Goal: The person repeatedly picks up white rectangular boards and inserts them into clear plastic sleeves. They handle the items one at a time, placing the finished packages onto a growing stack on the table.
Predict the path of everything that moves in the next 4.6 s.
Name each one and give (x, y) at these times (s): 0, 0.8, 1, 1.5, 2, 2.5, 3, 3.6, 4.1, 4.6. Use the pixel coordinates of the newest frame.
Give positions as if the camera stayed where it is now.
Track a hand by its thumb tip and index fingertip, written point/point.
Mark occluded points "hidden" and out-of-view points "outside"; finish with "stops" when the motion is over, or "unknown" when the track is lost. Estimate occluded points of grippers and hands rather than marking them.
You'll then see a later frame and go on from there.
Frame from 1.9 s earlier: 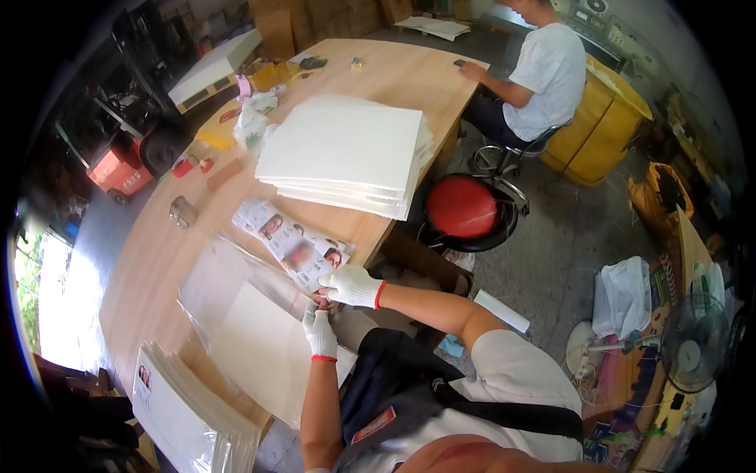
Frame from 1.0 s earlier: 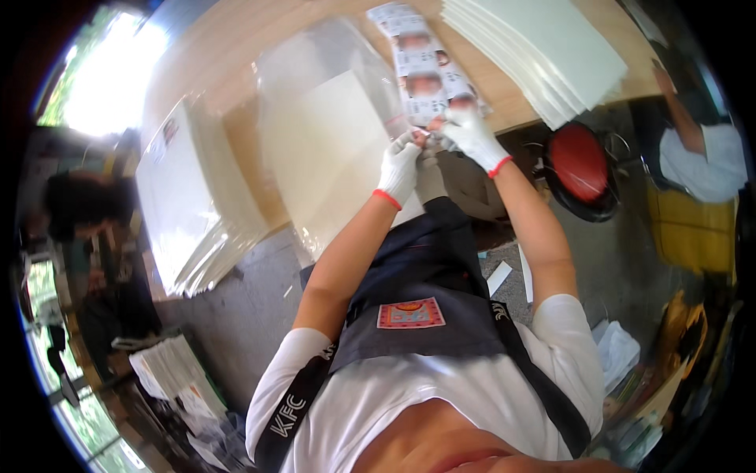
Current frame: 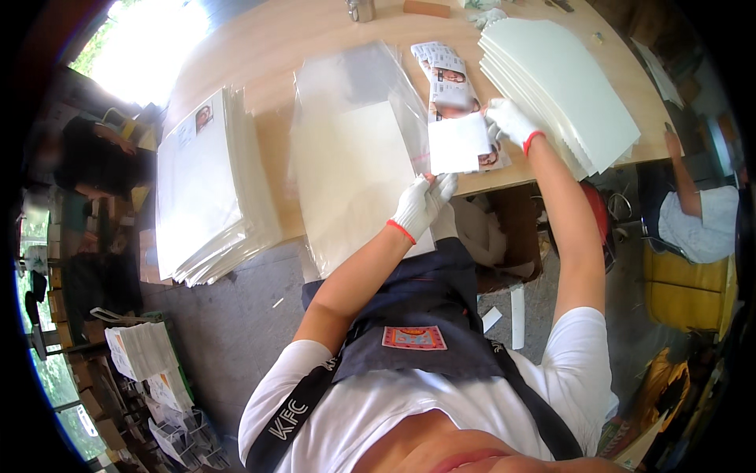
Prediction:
white board in clear sleeve: (358, 183) (358, 183) (358, 183) (358, 183) (358, 183) (358, 183) (344, 190) (200, 183) stops
portrait label sticker: (458, 132) (349, 117) (354, 126) (359, 131) (355, 133) (351, 135) (338, 131) (189, 130) stops
portrait label sticker: (449, 83) (459, 95) stops
left hand: (427, 175)/(435, 174) (357, 176)/(362, 171) (349, 164)/(353, 161) (357, 145)/(353, 132) (355, 145)/(345, 128) (347, 167)/(324, 141) (307, 247)/(298, 248) (179, 263)/(170, 248) (278, 297)/(271, 286) (355, 212)/(352, 186)
right hand: (484, 113)/(481, 118) (386, 122)/(386, 118) (387, 129)/(387, 124) (391, 136)/(389, 131) (336, 129)/(333, 118) (382, 132)/(382, 117) (423, 238)/(417, 241) (245, 203)/(261, 212) (579, 160)/(573, 160) (629, 135)/(620, 143)

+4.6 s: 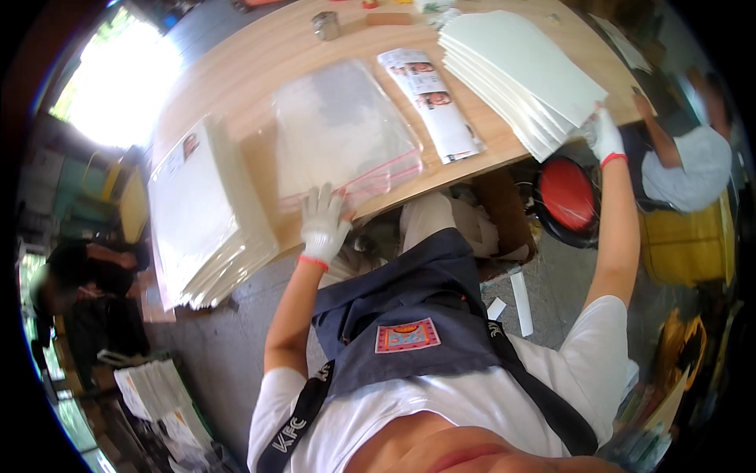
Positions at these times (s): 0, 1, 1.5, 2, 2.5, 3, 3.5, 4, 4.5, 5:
white rectangular board: (537, 65) (427, 226) (436, 201) (425, 175) (424, 174) (414, 195) (406, 204) (355, 145) (342, 152) (342, 156)
clear plastic sleeve: (340, 128) (333, 120) (332, 123) (318, 122) (311, 123) (325, 114) (328, 119) (351, 143) (341, 157) (338, 162)
left hand: (348, 215)/(341, 191) (320, 187)/(319, 175) (317, 189)/(318, 182) (306, 173)/(309, 158) (340, 192)/(303, 189) (391, 185)/(375, 176) (391, 210)/(385, 200) (393, 232)/(395, 226) (345, 246)/(351, 247) (330, 251)/(336, 252)
right hand: (595, 100)/(589, 110) (518, 204)/(494, 200) (520, 207)/(501, 203) (505, 200)/(483, 198) (503, 213)/(485, 205) (481, 231)/(473, 225) (467, 258)/(460, 253) (404, 190)/(386, 191) (362, 244)/(360, 238) (422, 201)/(424, 204)

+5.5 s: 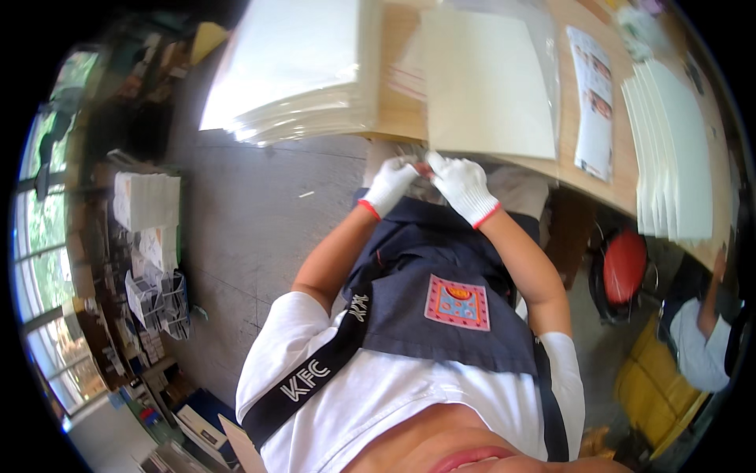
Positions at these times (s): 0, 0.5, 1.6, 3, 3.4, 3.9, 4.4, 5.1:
white label backing strip: (595, 104) (595, 104) (595, 104) (581, 126) (582, 132) (582, 134) (561, 133) (576, 105)
white rectangular board: (487, 85) (486, 89) (476, 114) (481, 105) stops
clear plastic sleeve: (487, 89) (486, 93) (476, 114) (481, 105) stops
portrait label sticker: (598, 96) (598, 96) (598, 96) (578, 133) (589, 129) (590, 130) (607, 119) (492, 53)
portrait label sticker: (595, 61) (595, 61) hidden (601, 99) (603, 103) (601, 104) hidden hidden
thin adhesive release strip: (556, 214) (589, 239) hidden hidden hidden hidden hidden hidden
left hand: (422, 166)/(427, 170) (409, 171)/(405, 168) (395, 157)/(396, 159) (554, 143)/(552, 141) (564, 152)/(565, 151) (563, 146)/(564, 144) (534, 131)/(550, 121) (490, 124)/(502, 117)
right hand: (430, 171)/(435, 164) (588, 267)/(589, 268) (524, 174)/(524, 179) (547, 205)/(560, 199) (575, 160)/(581, 157) (581, 151)/(583, 150) (643, 120)/(638, 122) (534, 65)/(539, 64)

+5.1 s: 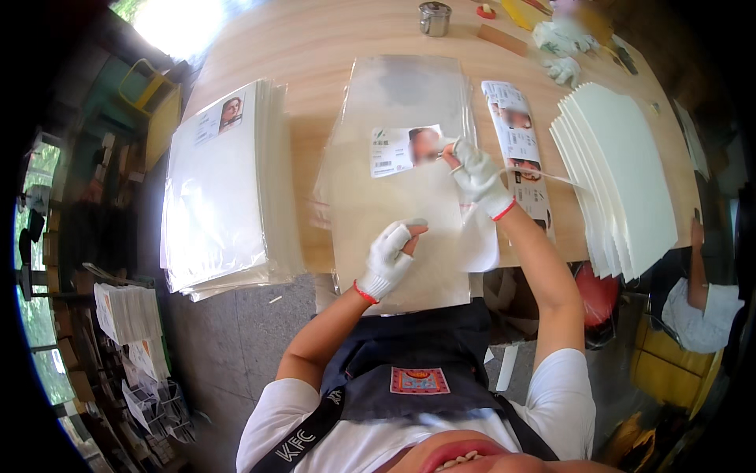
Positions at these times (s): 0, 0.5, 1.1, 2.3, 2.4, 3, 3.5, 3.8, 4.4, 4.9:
white rectangular board: (398, 219) (398, 219) (398, 219) (208, 192) stops
clear plastic sleeve: (398, 219) (398, 219) (398, 219) (208, 192) stops
portrait label sticker: (406, 149) (406, 156) (406, 157) (222, 115) stops
white rectangular board: (628, 171) (628, 171) (628, 171) (628, 171) (628, 171) (631, 172) (632, 143) (592, 190) (472, 302) (485, 260)
left hand: (413, 237)/(423, 228) (400, 173)/(401, 158) (444, 187)/(440, 158) (182, 264)/(171, 243) (181, 268)/(167, 247) (309, 289)/(313, 281) (380, 220)/(382, 204) (405, 213)/(404, 194) (372, 199)/(380, 188) (377, 199)/(394, 189)
right hand: (447, 157)/(451, 153) (439, 169)/(439, 161) (484, 279)/(484, 272) (289, 220)/(300, 235) (301, 221)/(309, 237) (643, 259)/(635, 264) (670, 212)/(664, 203) (642, 287)/(638, 267) (555, 348)/(542, 325) (525, 338)/(518, 329)

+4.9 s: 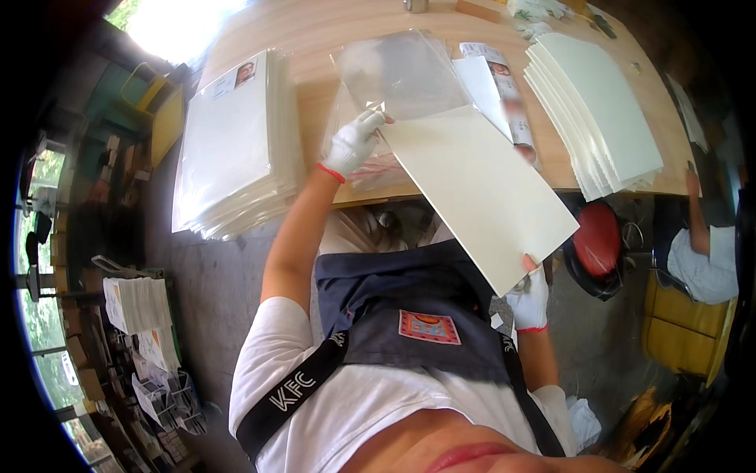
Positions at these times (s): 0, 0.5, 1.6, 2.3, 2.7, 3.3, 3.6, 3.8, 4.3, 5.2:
white label backing strip: (482, 92) (482, 92) (482, 92) (482, 92) (482, 92) (482, 92) (482, 92) (482, 92) (495, 142) (504, 204)
white rectangular board: (478, 189) (472, 191) (412, 128) (413, 131) (407, 137) (393, 157) (394, 162) (391, 156) stops
clear plastic sleeve: (396, 89) (399, 94) (413, 133) (414, 134) (407, 140) (393, 157) (394, 162) (391, 156) stops
portrait label sticker: hidden hidden hidden hidden hidden hidden hidden hidden (483, 90) (485, 155)
thin adhesive release strip: hidden hidden (384, 221) (534, 205) hidden hidden hidden hidden hidden hidden
left hand: (374, 136)/(388, 126) (426, 140)/(426, 127) (376, 219)/(383, 221) (373, 225)/(378, 228) (375, 221)/(377, 216) (340, 214)/(338, 222) (334, 218)/(333, 221) (367, 213)/(363, 204) (480, 155)/(481, 157) (480, 195)/(481, 187)
right hand: (526, 258)/(517, 249) (514, 260)/(507, 242) (391, 225)/(395, 219) (570, 212)/(565, 218) (502, 233)/(506, 219) (460, 197)/(467, 201) (511, 207)/(509, 209) (523, 242)/(540, 223) (509, 209)/(511, 201) (512, 212)/(511, 203)

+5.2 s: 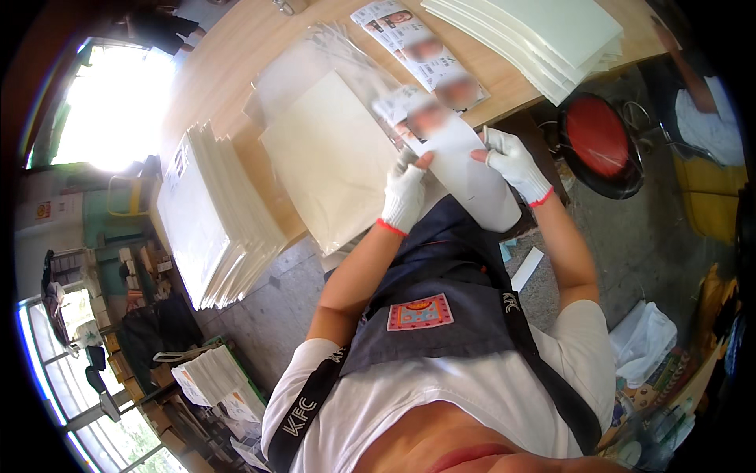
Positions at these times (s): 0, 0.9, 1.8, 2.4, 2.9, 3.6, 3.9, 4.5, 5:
white label backing strip: (455, 156) (495, 185) (501, 198) hidden hidden hidden hidden hidden hidden
white rectangular board: (331, 160) (331, 160) (331, 160) (331, 160) (331, 160) (331, 160) (340, 156) (194, 200) (206, 211)
clear plastic sleeve: (331, 160) (331, 160) (331, 160) (331, 160) (331, 160) (331, 160) (340, 156) (194, 200) (206, 211)
portrait label sticker: (413, 115) (462, 145) (574, 72) (279, 130) (291, 131) (291, 126) (283, 133) (135, 181) (166, 196)
left hand: (430, 158)/(429, 148) (482, 164)/(481, 161) (488, 168)/(485, 147) (284, 170)/(274, 159) (300, 148)/(286, 145) (307, 144)/(279, 142) (341, 239)/(322, 235) (198, 289)/(189, 280) (209, 303)/(196, 296)
right hand: (476, 156)/(470, 147) (498, 156)/(498, 153) (587, 82)/(576, 75) (313, 114)/(304, 108) (328, 120)/(319, 119) (319, 127)/(310, 104) (433, 157)/(448, 151) (270, 180)/(278, 182) (373, 118)/(374, 127)

